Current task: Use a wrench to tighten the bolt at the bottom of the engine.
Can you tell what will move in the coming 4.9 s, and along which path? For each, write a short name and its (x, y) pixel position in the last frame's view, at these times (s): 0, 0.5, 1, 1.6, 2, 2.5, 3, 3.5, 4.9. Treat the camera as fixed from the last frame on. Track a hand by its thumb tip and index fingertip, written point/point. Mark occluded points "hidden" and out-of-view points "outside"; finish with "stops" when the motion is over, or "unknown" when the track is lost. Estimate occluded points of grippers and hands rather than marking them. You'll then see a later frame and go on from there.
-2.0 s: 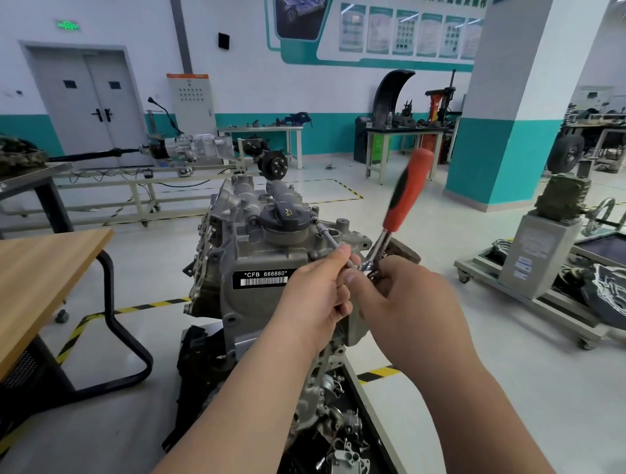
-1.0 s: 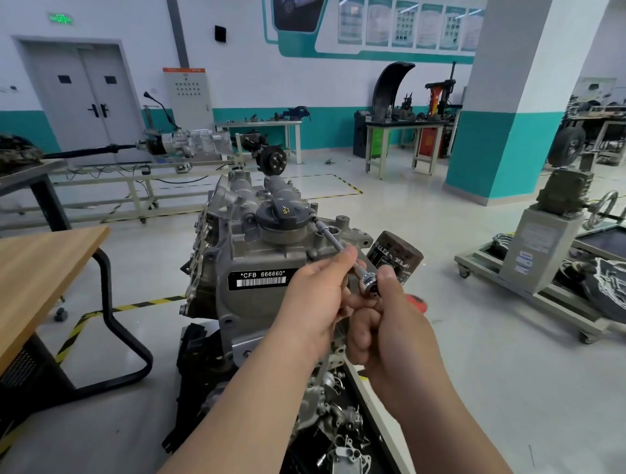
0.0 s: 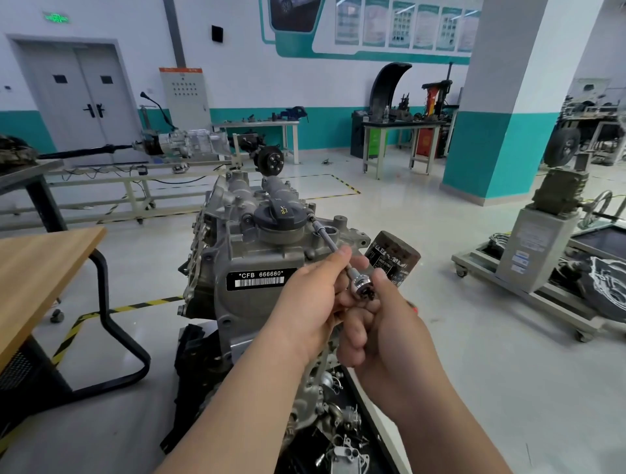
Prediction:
red-handled ratchet wrench with extension: (363, 287) (360, 282) (390, 273) (365, 279) (359, 285) (388, 288) (380, 256) (366, 281) (362, 279)
left hand: (351, 244)/(374, 263) (349, 248)/(367, 273) (350, 248)/(362, 266) (347, 252)/(370, 270) (347, 248)/(368, 270) (349, 252)/(363, 274) (348, 252)/(363, 266) (353, 255)/(375, 272) (344, 250)/(370, 262)
right hand: (367, 269)/(341, 287) (372, 268)/(349, 291) (364, 261)/(361, 333) (372, 259)/(344, 303) (363, 271)/(343, 298) (357, 267)/(330, 323) (354, 261)/(364, 300) (369, 264)/(353, 289) (366, 260)/(333, 268)

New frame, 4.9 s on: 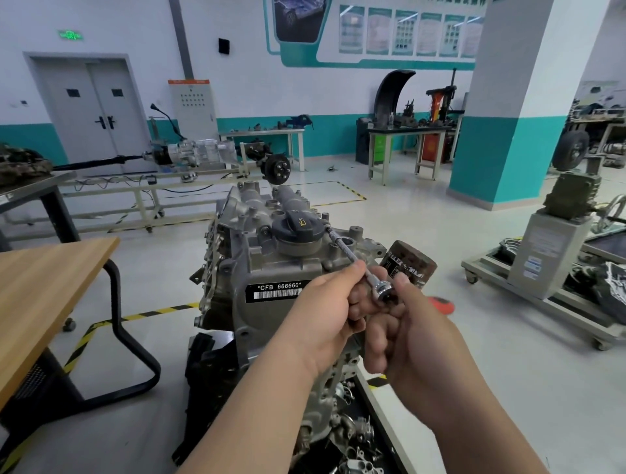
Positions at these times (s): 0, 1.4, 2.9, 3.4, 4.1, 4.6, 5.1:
red-handled ratchet wrench with extension: (382, 291) (406, 269) (402, 271) (412, 278) (393, 294) (417, 263) (412, 279)
left hand: (362, 261)/(391, 274) (362, 263)/(372, 271) (366, 256)/(389, 279) (327, 210)/(326, 223) (348, 249)/(327, 222) (350, 244)/(328, 222) (346, 246)/(329, 221)
right hand: (386, 272)/(353, 280) (379, 268)/(390, 311) (376, 277)/(387, 308) (388, 268)/(364, 301) (395, 275)/(362, 290) (391, 265)/(379, 302) (387, 271)/(365, 301)

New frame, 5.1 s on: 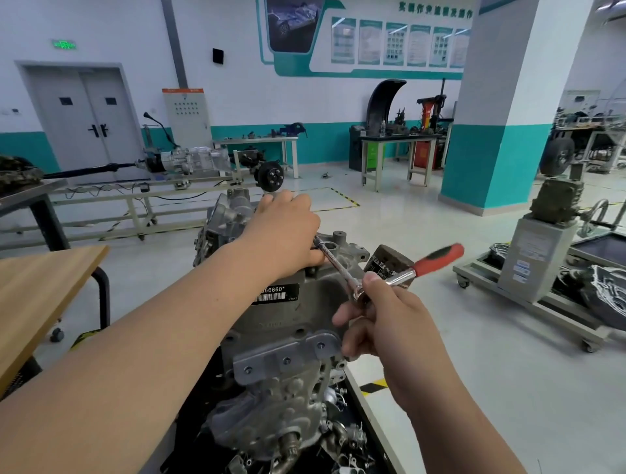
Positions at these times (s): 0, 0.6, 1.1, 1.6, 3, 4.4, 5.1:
red-handled ratchet wrench with extension: (389, 281) (363, 297) (387, 279) (384, 272) (381, 274) (385, 287) (364, 290)
right hand: (366, 274)/(345, 304) (365, 281)/(335, 285) (361, 274)/(340, 320) (359, 269)/(344, 303) (357, 280)/(350, 292) (361, 276)/(333, 326) (368, 274)/(334, 301)

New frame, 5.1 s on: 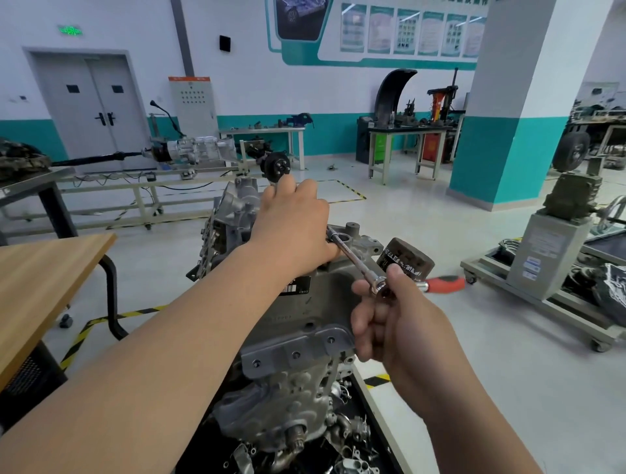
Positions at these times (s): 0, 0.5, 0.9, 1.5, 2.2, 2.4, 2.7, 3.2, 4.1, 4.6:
red-handled ratchet wrench with extension: (379, 284) (376, 293) (401, 285) (402, 271) (373, 294) (369, 296) (400, 283) (401, 265) (382, 283) (404, 250)
right hand: (384, 268)/(348, 295) (382, 273)/(337, 294) (374, 273)/(347, 308) (371, 268)/(354, 283) (383, 277)/(324, 294) (371, 274)/(322, 300) (364, 268)/(341, 316) (368, 265)/(353, 268) (393, 263)/(345, 279) (368, 254)/(356, 254)

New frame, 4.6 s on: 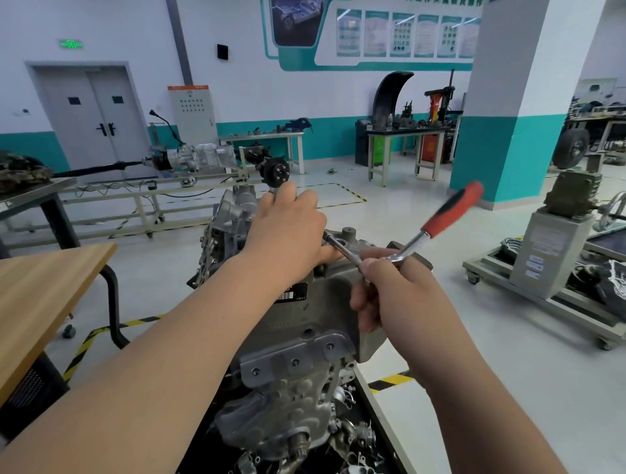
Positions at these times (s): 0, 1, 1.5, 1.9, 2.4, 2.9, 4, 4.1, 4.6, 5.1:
red-handled ratchet wrench with extension: (399, 255) (382, 274) (374, 284) (384, 261) (384, 286) (373, 297) (383, 287) (383, 287) (380, 296) (396, 258)
left hand: (345, 244)/(320, 225) (352, 258)/(321, 218) (344, 252)/(321, 226) (347, 252)/(323, 222) (349, 255)/(320, 219) (348, 254)/(320, 224) stops

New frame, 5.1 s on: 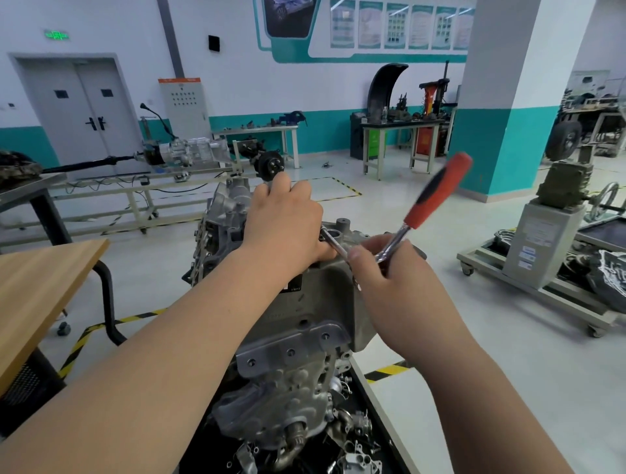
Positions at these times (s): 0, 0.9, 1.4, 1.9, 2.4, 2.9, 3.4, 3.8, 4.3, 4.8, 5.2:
red-handled ratchet wrench with extension: (389, 247) (368, 286) (362, 278) (362, 246) (366, 280) (393, 260) (363, 240) (381, 246) (394, 266) (352, 241) (380, 243)
left hand: (341, 241)/(315, 212) (341, 242)/(316, 212) (333, 237)/(316, 213) (336, 244)/(312, 219) (330, 240)/(314, 210) (329, 238)/(314, 212) (332, 234)/(312, 210) (326, 236)/(312, 214) (323, 230)/(311, 212) (336, 239)/(311, 208) (338, 239)/(314, 208)
right hand: (353, 242)/(356, 258) (374, 266)/(337, 274) (369, 253)/(324, 276) (343, 262)/(349, 256) (362, 250)/(328, 262) (356, 261)/(331, 283) (331, 236)/(330, 275) (349, 236)/(329, 266) (359, 239)/(325, 249) (341, 252)/(351, 277) (337, 244)/(335, 266)

